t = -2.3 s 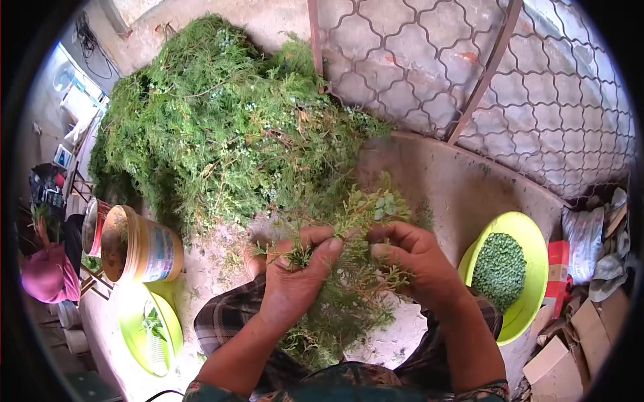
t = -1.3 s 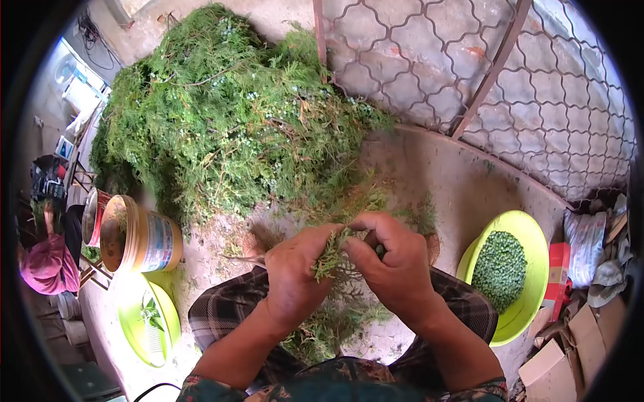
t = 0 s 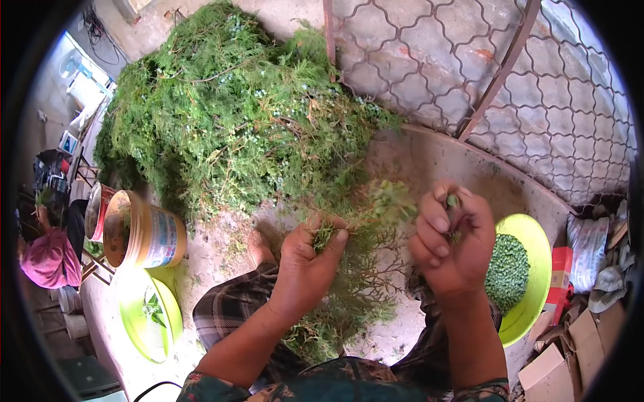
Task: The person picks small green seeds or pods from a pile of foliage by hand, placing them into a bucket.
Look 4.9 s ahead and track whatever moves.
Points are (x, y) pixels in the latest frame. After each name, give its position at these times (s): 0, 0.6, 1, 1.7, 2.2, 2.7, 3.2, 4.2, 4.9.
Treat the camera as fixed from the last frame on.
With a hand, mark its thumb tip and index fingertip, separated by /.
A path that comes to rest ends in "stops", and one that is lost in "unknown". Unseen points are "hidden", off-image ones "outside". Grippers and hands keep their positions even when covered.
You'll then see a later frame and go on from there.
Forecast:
large green cypress branch: (362, 246) (363, 248) (363, 256) (372, 283) (368, 271) (350, 287) (375, 253) (359, 271) (355, 261)
handful of green seed pods: (454, 216) (419, 264) (414, 250) (406, 229) (440, 223) hidden hidden hidden hidden
left hand: (342, 237)/(341, 227) (349, 228)/(355, 228) (359, 244)/(365, 243) (374, 264)/(372, 262) (356, 242)/(357, 253) (346, 245)/(351, 245) (356, 243)/(351, 234) (368, 246)/(369, 240) (342, 241)/(343, 235)
right hand: (467, 182)/(449, 194) (412, 209)/(407, 206) (379, 225)/(376, 215) (383, 236)/(387, 234) (447, 191)/(437, 203) (371, 239)/(375, 234) (528, 285)/(542, 269) (376, 260)/(378, 246) (423, 203)/(394, 223)

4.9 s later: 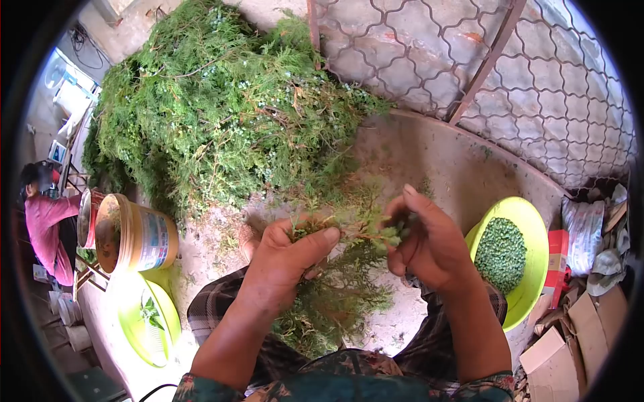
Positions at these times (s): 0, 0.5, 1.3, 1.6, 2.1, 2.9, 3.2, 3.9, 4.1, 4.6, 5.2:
large green cypress branch: (347, 251) (337, 245) (325, 216) (212, 204) (226, 353) hidden hidden hidden hidden hidden hidden
small cypress sprig: hidden hidden hidden hidden hidden hidden hidden (318, 222) (336, 200) (345, 187) (363, 199)
left hand: (332, 230)/(332, 224) (322, 227)/(324, 226) (275, 185)/(288, 187) (169, 173)/(187, 190) (214, 306)/(213, 305) (251, 204)/(252, 204) (288, 235)/(289, 233) (322, 230)/(321, 231) (344, 206)/(344, 198) (355, 197)/(354, 180) (359, 217)/(374, 197)
right hand: (416, 186)/(387, 209) (464, 166)/(452, 179) (593, 321)/(568, 329) unknown

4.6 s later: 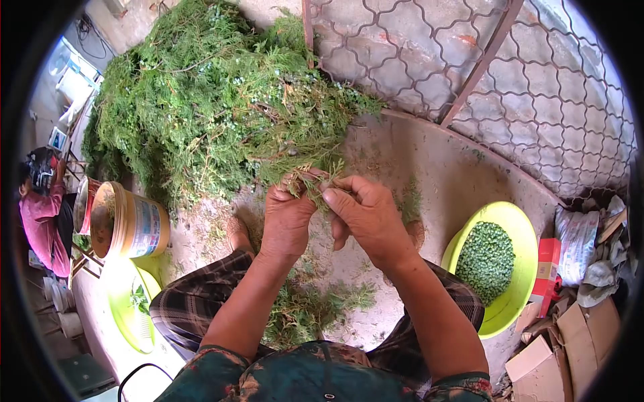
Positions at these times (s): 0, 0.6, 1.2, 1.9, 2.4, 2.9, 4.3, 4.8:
small cypress sprig: (312, 181) (328, 192) (343, 171) (333, 188) (313, 229) hidden hidden hidden
small cypress sprig: hidden hidden hidden hidden hidden (309, 184) (325, 212) (302, 278)
left hand: (323, 191)/(323, 175) (327, 210)/(342, 192) (320, 183)/(279, 137) (331, 202)/(335, 204) (312, 178)/(331, 186) (290, 164)/(299, 168) (312, 163)/(327, 164) (304, 257)/(305, 257)
right hand: (331, 194)/(327, 197) (352, 179)/(353, 174) (356, 181)/(349, 189) (336, 195)/(349, 174) (336, 211)/(331, 214) (337, 209)/(331, 204) (340, 182)/(342, 180) (443, 143)/(416, 149)

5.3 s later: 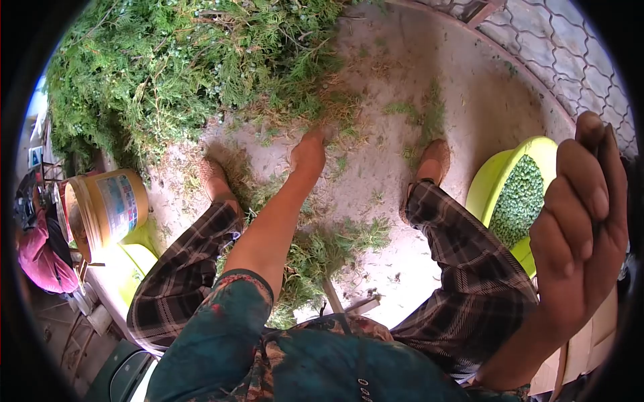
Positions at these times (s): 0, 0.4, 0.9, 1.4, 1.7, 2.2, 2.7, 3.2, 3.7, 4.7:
feathery cypress sprig: hidden hidden hidden hidden hidden (320, 105) (350, 57) (346, 106) (301, 95) (287, 147)
left hand: (324, 144)/(322, 139) (301, 126)/(291, 114) (310, 142)/(307, 126) (288, 113)/(287, 107) (284, 129)/(284, 124) (322, 97)/(311, 98) (286, 45)/(277, 82) (261, 79)/(272, 138) (270, 107)/(269, 138) (271, 95)/(300, 127)
right hand: (610, 148)/(580, 121) (609, 158)/(588, 136) (613, 172)/(587, 146) (602, 170)/(572, 150) (607, 182)/(582, 166) (584, 174)/(559, 159) (441, 152)/(418, 135) (342, 170)/(351, 160) (460, 194)/(441, 181) (425, 245)/(402, 197)

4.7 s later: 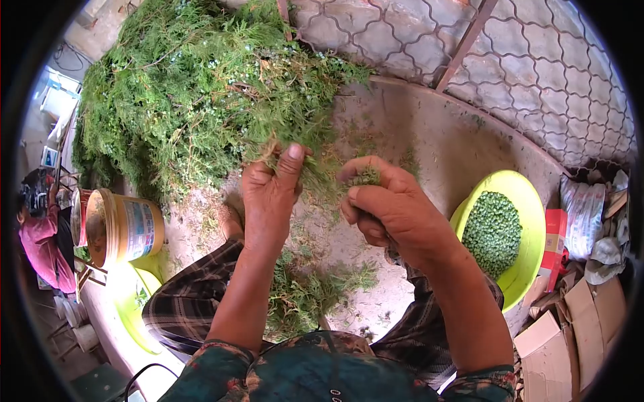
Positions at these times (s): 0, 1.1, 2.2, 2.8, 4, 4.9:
feathery cypress sprig: (302, 166) (327, 308) hidden hidden hidden hidden
flat green cypress sprig: hidden hidden (368, 163) (384, 144) (377, 126) (432, 172)
handful of green seed pods: (364, 181) (457, 151) hidden hidden hidden hidden
left hand: (299, 145)/(307, 160) (328, 304)/(329, 298) (360, 159)/(365, 161) (383, 157)/(388, 152) (377, 144)/(380, 149) (434, 172)/(437, 172)
right hand: (350, 192)/(344, 181) (454, 115)/(437, 130) (508, 156)/(495, 158) (413, 167)/(415, 161) (414, 159)/(416, 159) (553, 153)/(547, 157)

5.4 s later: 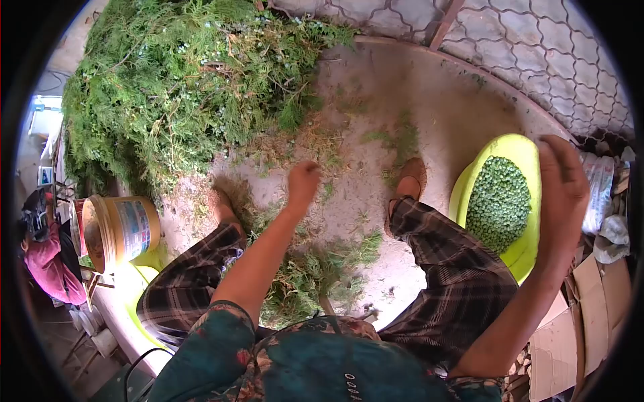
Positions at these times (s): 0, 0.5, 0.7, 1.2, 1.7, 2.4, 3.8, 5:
handful of green seed pods: hidden hidden (282, 153) hidden hidden (247, 173) hidden (280, 149)
left hand: (317, 170)/(316, 166) (288, 147)/(289, 136) (277, 147)/(282, 144) (319, 152)/(316, 149) (311, 122)/(307, 118) (253, 168)/(252, 169) (228, 153)/(223, 151) (271, 135)/(281, 131)
right hand: (537, 153)/(541, 141) (362, 204)/(359, 166) (352, 215)/(348, 174) (337, 254)/(324, 225) (361, 241)/(345, 216) (353, 251)/(330, 222) (321, 247)/(295, 215) (320, 234)/(305, 205)

